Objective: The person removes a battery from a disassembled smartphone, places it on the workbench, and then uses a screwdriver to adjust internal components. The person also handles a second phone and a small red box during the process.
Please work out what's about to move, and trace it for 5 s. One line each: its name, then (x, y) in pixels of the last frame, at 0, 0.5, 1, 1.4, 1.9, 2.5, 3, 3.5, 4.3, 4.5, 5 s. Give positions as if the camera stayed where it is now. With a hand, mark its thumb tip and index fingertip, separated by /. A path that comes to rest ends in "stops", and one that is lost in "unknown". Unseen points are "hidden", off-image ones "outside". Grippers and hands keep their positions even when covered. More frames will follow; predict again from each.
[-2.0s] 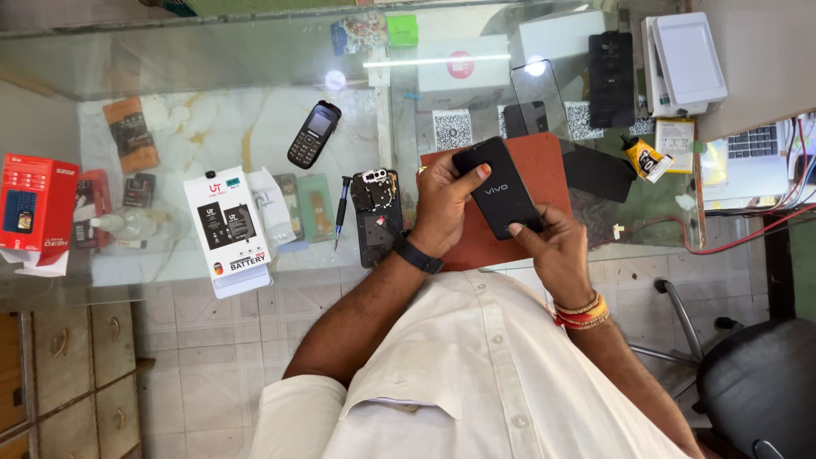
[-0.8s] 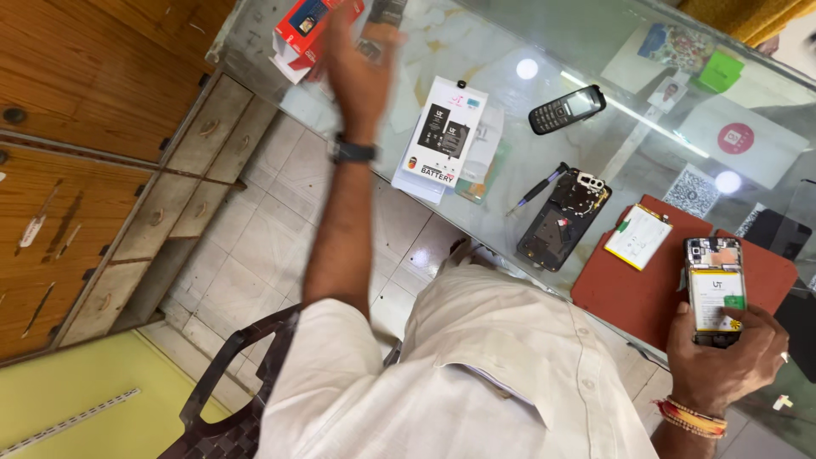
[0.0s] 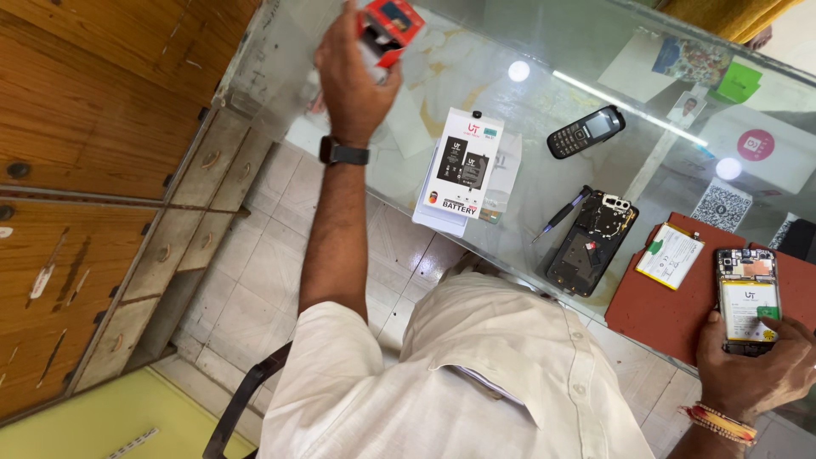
small red phone box: (388, 31) outside (515, 16) (516, 30) (470, 69) (423, 34) (448, 35) (458, 33) stops
left hand: (398, 57)/outside (508, 17)/outside unknown
right hand: (725, 330)/(761, 331) (716, 321)/(763, 332) (712, 317)/(763, 330) (712, 316)/(770, 323) (711, 316)/(767, 325) (710, 317)/(770, 324) (712, 317)/(774, 326) (707, 318)/(770, 319) (719, 322)/(775, 318) (719, 322)/(773, 318) (770, 297)/outside

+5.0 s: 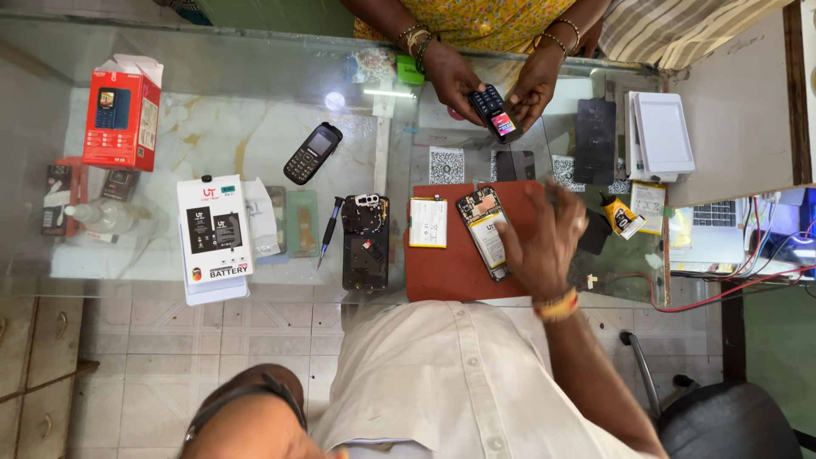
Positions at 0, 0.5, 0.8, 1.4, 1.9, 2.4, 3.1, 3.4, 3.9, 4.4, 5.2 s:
left hand: outside/(325, 439) outside/(157, 440) outside/(149, 424) (281, 453)/(165, 403) (305, 446)/(189, 389) (290, 455)/(172, 399) (300, 430)/(184, 379) (301, 427)/(185, 376) (305, 412)/(202, 351) (371, 311)/(343, 296) (467, 291)/(471, 278)
right hand: (495, 220)/(526, 191) (473, 152)/(508, 110) (473, 155)/(506, 112) (470, 135)/(499, 93) (478, 162)/(509, 109) (479, 150)/(508, 101) (485, 168)/(521, 118) (478, 150)/(516, 103) (509, 146)/(526, 109) (517, 213)/(520, 215) (507, 260)/(506, 236)

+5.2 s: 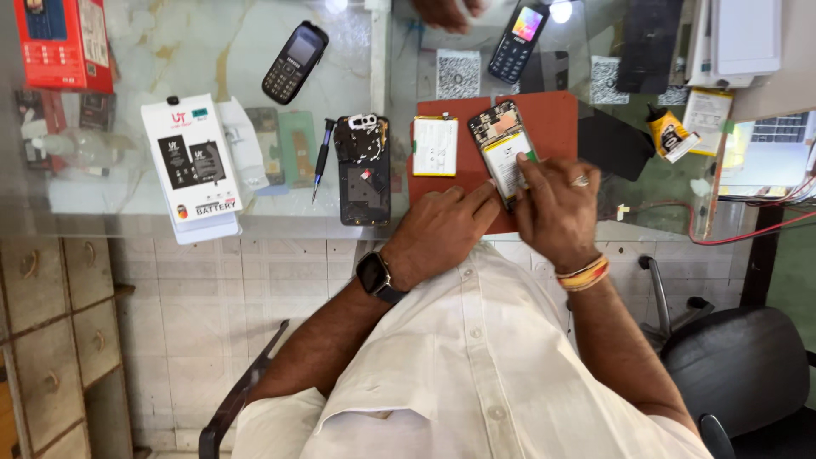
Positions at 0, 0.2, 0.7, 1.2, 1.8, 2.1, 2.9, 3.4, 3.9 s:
left hand: (477, 221)/(482, 207) (484, 217)/(490, 200) (492, 222)/(494, 198) (492, 232)/(500, 186) (487, 227)/(499, 180) (485, 221)/(499, 179) (461, 249)/(462, 225) (366, 221)/(350, 209) (317, 189)/(297, 183)
right hand: (525, 186)/(526, 157) (531, 183)/(530, 152) (515, 151)/(511, 131) (513, 155)/(510, 135) (533, 171)/(538, 151) (513, 197)/(531, 176) (588, 167)/(596, 162) (458, 193)/(458, 172) (373, 156)/(362, 106)

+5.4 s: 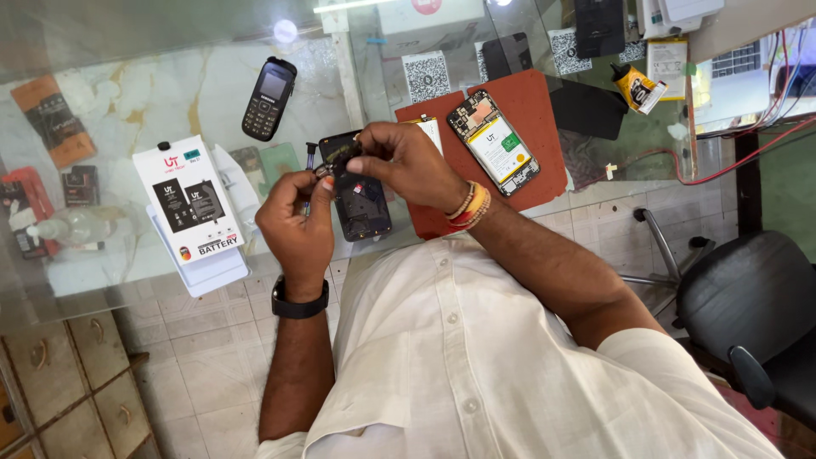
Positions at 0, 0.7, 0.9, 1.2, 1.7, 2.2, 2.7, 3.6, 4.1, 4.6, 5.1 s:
black motherboard cover plate: (338, 161) (542, 92) (531, 97) (501, 105) (476, 114) (475, 114) (475, 115) (480, 112) (479, 111) stops
left hand: (328, 176)/(322, 178) (475, 221)/(473, 179) (479, 209)/(483, 172) (482, 211)/(484, 171) (484, 209)/(487, 173) (477, 201)/(485, 173) (459, 174)/(448, 173) (443, 142)/(463, 112) (455, 143)/(465, 117) (456, 159)/(462, 141) (461, 150)/(471, 117)
right hand: (353, 167)/(355, 157) (555, 81)/(559, 71) (547, 88)/(552, 78) (517, 95)/(520, 89) (492, 103)/(496, 101) (489, 105)/(496, 102) (489, 106)/(496, 104) (483, 111)/(497, 107) (477, 119)/(500, 109) stops

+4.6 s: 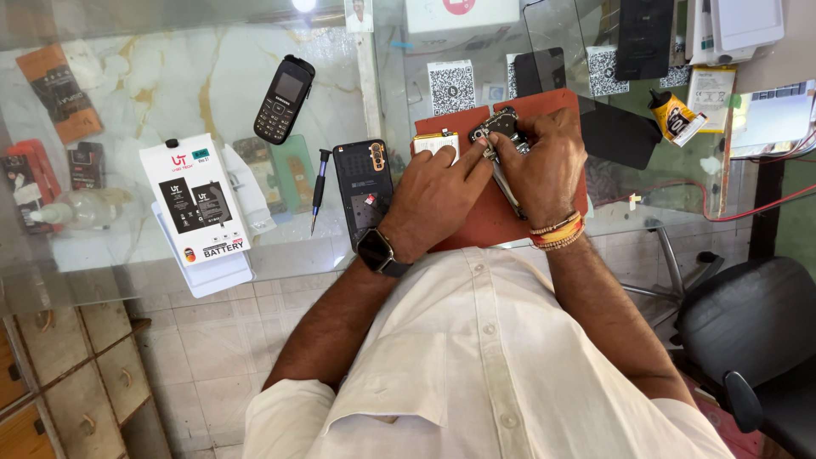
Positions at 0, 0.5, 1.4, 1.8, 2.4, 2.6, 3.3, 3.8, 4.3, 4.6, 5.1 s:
left hand: (472, 180)/(480, 161) (478, 171)/(492, 137) (483, 176)/(489, 144) (475, 166)/(487, 141) (496, 150)/(496, 138) (494, 140)/(497, 130) (491, 136)/(495, 132) (490, 132)/(492, 130) (487, 134)/(490, 134) (486, 136)/(490, 133) (482, 139)/(487, 137)
right hand: (495, 137)/(520, 127) (501, 134)/(526, 125) (522, 109)/(525, 105) (529, 138)/(528, 124) (515, 134)/(515, 125) (515, 134)/(516, 126) (514, 126)/(513, 128) (515, 134)/(517, 134) (510, 138)/(512, 137) (512, 146)/(505, 123) (515, 146)/(509, 140)

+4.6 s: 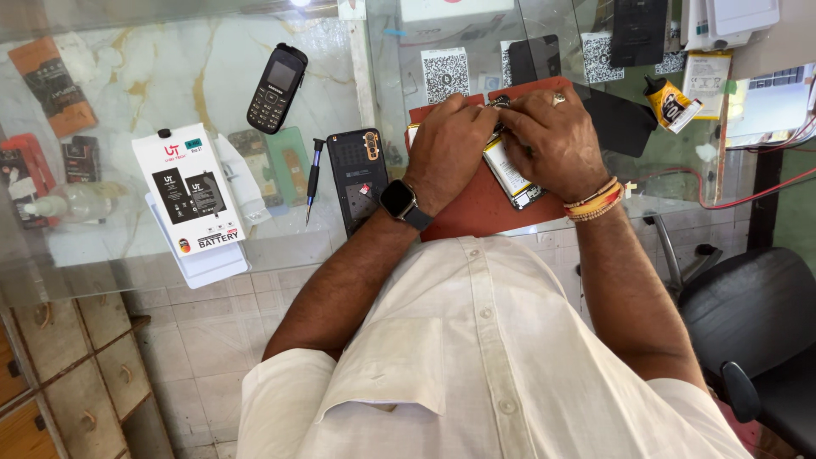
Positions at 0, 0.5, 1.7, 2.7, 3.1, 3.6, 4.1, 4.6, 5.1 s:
left hand: (481, 125)/(486, 122) (478, 128)/(482, 127) (486, 122)/(488, 121) (484, 122)/(485, 120) (479, 126)/(492, 103) (478, 132)/(492, 110) (480, 134)/(490, 125) (485, 133)/(491, 111) (478, 128)/(489, 106)
right hand: (508, 135)/(501, 112) (510, 135)/(504, 129) (521, 118)/(514, 106) (514, 118)/(513, 93) (515, 109)/(511, 104) (505, 158)/(511, 136) (512, 157)/(522, 130) (504, 112)/(513, 108) (499, 106)/(511, 100)

